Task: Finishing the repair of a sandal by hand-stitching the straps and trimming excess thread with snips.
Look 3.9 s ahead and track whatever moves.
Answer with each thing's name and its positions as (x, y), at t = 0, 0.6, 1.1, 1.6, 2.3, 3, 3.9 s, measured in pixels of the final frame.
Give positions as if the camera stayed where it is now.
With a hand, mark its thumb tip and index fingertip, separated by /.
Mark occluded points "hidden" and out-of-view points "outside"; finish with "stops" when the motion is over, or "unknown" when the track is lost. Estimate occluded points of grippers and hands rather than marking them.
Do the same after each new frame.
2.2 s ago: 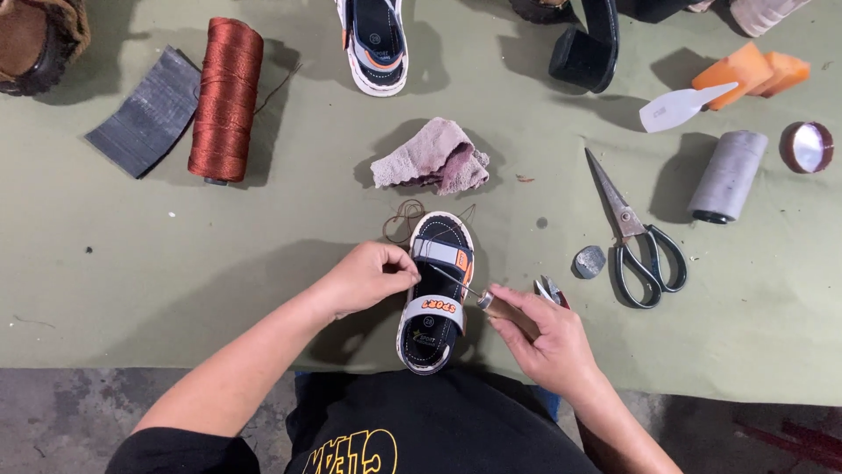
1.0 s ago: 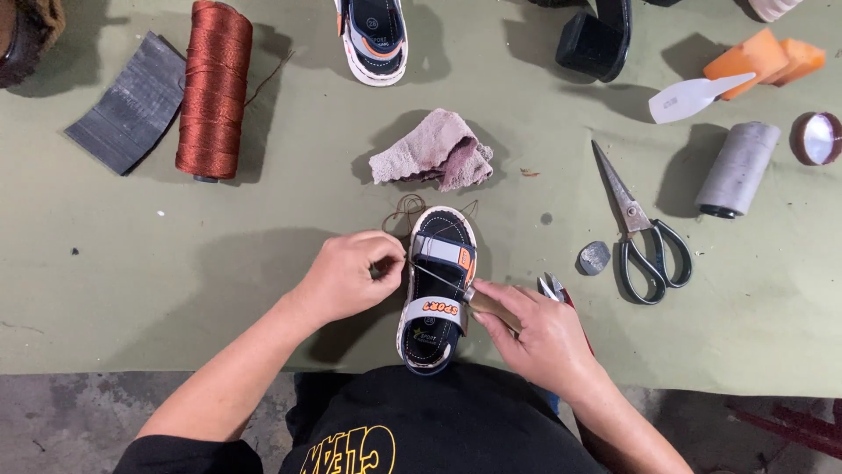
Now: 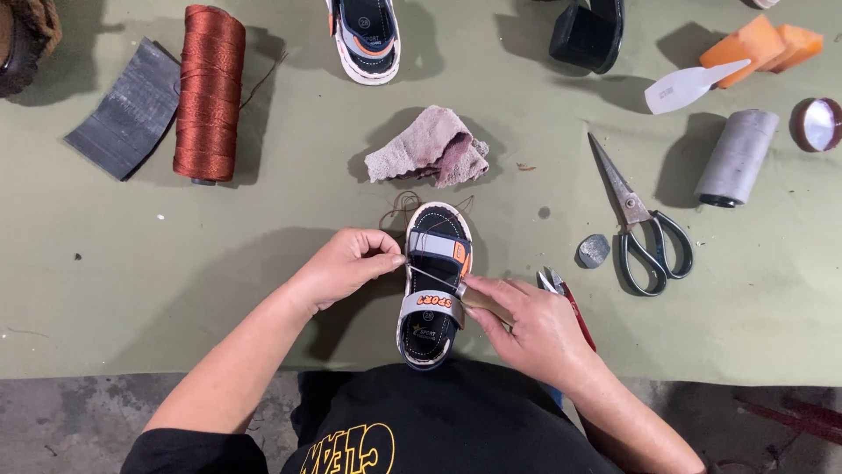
left hand: (397, 259)/(399, 263) (416, 272)/(418, 271) (422, 262)/(408, 256) (416, 280)/(396, 268) (405, 260)/(404, 261) (407, 264)/(407, 264) (408, 257)/(407, 254)

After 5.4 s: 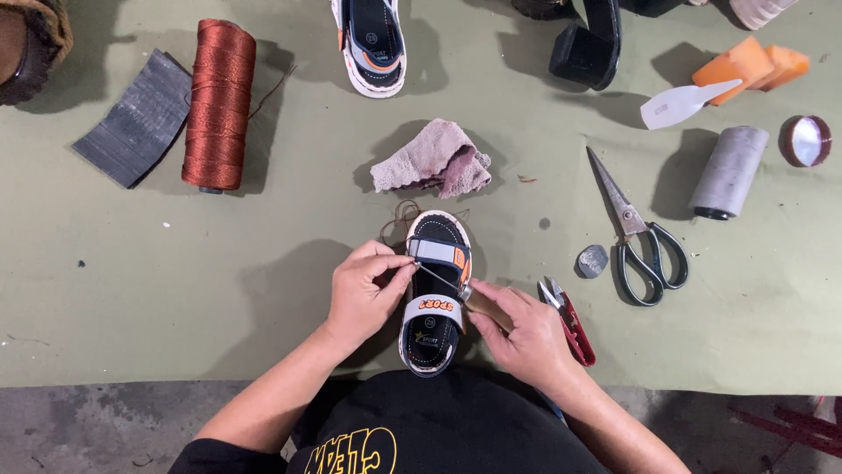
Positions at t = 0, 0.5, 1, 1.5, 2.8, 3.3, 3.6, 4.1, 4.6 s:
wooden-handled stitching awl: (474, 298) (474, 301) (470, 301) (468, 297) (471, 297) (471, 301) (554, 275) (500, 282) (491, 288)
left hand: (412, 265)/(414, 260) (406, 267)/(412, 261) (402, 272)/(406, 270) (416, 277)/(411, 282) (398, 259)/(398, 265) stops
right hand: (473, 315)/(473, 289) (474, 316)/(474, 289) (469, 316)/(472, 291) (472, 311)/(471, 281) (477, 312)/(478, 283) (477, 318)/(474, 291) (548, 293)/(549, 267) (426, 322)/(435, 268) (409, 324)/(412, 266)

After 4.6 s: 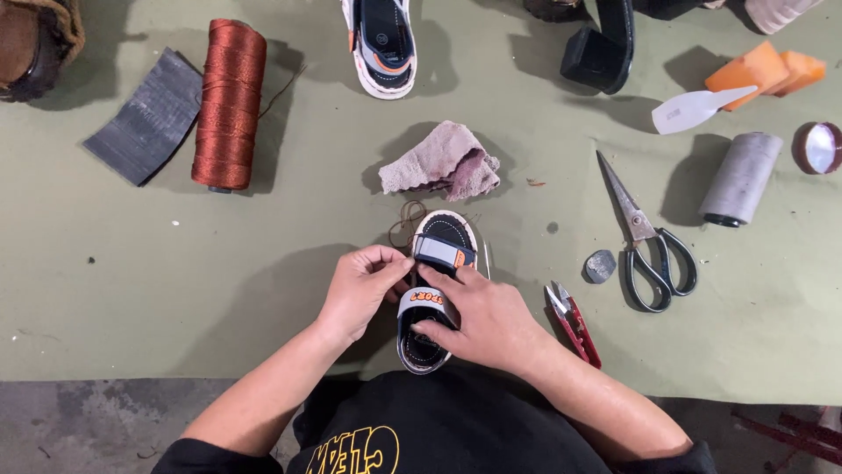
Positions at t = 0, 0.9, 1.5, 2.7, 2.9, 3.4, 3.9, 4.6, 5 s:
child's sandal with grey and orange straps: (437, 291) (440, 292) (440, 292) (458, 302) (459, 310) (460, 314) (453, 318) (450, 307) (455, 313)
left hand: (410, 262)/(409, 265) (410, 268)/(408, 244) (405, 269)/(400, 248) (400, 282)/(417, 254) (416, 294)/(439, 249) (413, 272)/(407, 293) (408, 223)/(403, 248) (397, 219)/(393, 240) (387, 230)/(390, 245)
right hand: (417, 326)/(420, 269) (424, 324)/(419, 270) (428, 324)/(426, 277) (470, 349)/(448, 327) (459, 375)/(438, 351) (452, 382)/(436, 360) (450, 386)/(432, 370) (467, 352)/(450, 342) (483, 338)/(459, 336)

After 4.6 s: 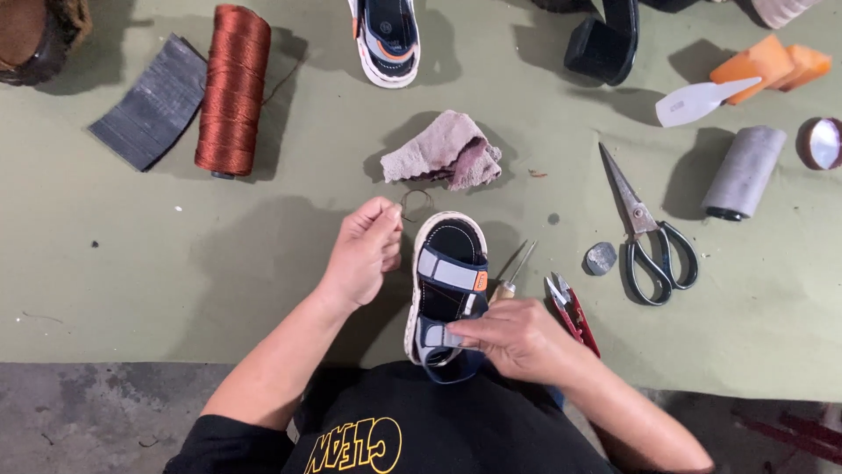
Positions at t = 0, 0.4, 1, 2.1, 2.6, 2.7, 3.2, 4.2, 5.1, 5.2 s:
child's sandal with grey and orange straps: (449, 295) (453, 301) (452, 281) (452, 281) (445, 282) (450, 279) (459, 284) (460, 281) (463, 290) (463, 289)
red thread snips: (572, 315) (572, 315) (572, 315) (568, 310) (547, 328) (522, 365) (443, 393) (455, 348) (457, 356) (456, 356)
length of brown thread: (410, 215) (404, 218) (397, 220) (318, 246) (325, 250) (332, 247) (344, 245) (357, 246) stops
left hand: (396, 207)/(393, 228) (387, 219)/(390, 233) (400, 227)/(411, 242) (271, 227)/(272, 224) (407, 272)/(417, 249) (413, 268)/(417, 253) (417, 270)/(420, 275) (415, 284)/(414, 291) (416, 301)/(416, 305) (417, 301)/(416, 305)
right hand: (464, 339)/(448, 329) (481, 326)/(457, 324) (501, 294)/(476, 282) (548, 316)/(569, 289) (545, 314)/(531, 281) (518, 335)/(482, 299) (441, 379)/(385, 356) (448, 308)/(415, 319) (448, 314)/(419, 321) (448, 315)/(420, 321)

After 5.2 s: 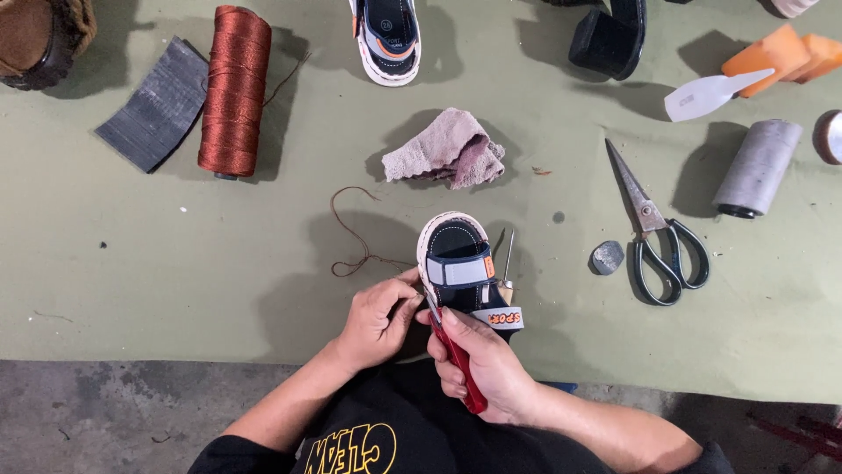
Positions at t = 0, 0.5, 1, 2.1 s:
child's sandal with grey and orange straps: (462, 287) (456, 276) (445, 263) (485, 272)
red thread snips: (455, 354) (459, 369) (486, 287) (507, 309)
length of brown thread: (359, 244) (341, 232) (343, 239) (359, 235)
left hand: (416, 299)/(416, 303) (427, 288)/(419, 268) (436, 281)/(434, 254) (451, 258)/(451, 262)
right hand: (447, 313)/(419, 319) (447, 345)/(421, 329) (475, 291)/(466, 260) (490, 323)/(509, 280)

